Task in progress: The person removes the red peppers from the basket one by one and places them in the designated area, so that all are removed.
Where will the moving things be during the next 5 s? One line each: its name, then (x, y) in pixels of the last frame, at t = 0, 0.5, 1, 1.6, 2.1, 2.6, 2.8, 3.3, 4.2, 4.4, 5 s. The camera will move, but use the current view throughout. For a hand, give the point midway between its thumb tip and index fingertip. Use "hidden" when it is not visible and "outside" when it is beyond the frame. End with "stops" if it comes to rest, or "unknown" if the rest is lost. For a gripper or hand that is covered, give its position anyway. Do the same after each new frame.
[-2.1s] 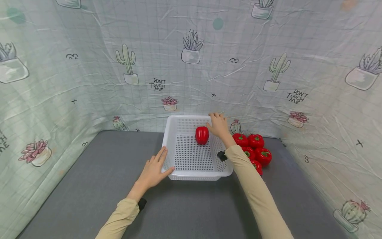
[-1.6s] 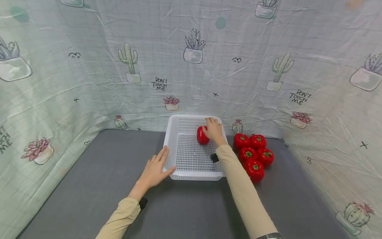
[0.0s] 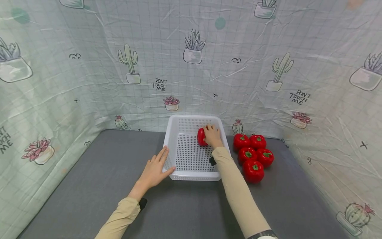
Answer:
red bell pepper: (203, 137) (203, 139) (201, 141) (201, 141) (202, 141) (202, 140) (203, 139) (202, 137) (207, 141) (212, 142) (227, 146)
right hand: (203, 133) (202, 136) (196, 138) (196, 138) (197, 137) (198, 138) (197, 137) (196, 137) (203, 142) (207, 144) (222, 148)

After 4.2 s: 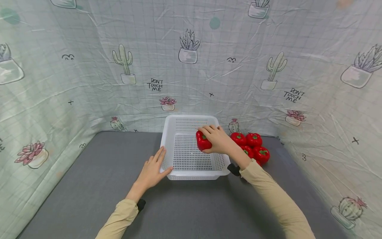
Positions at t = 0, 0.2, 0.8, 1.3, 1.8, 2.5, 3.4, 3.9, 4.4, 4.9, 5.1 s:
red bell pepper: (204, 140) (209, 142) (223, 145) (234, 148) (248, 152) (263, 157) (271, 162) (270, 165) (269, 167) stops
right hand: (200, 141) (204, 143) (218, 147) (230, 149) (245, 153) (260, 158) (269, 163) (267, 165) (266, 167) stops

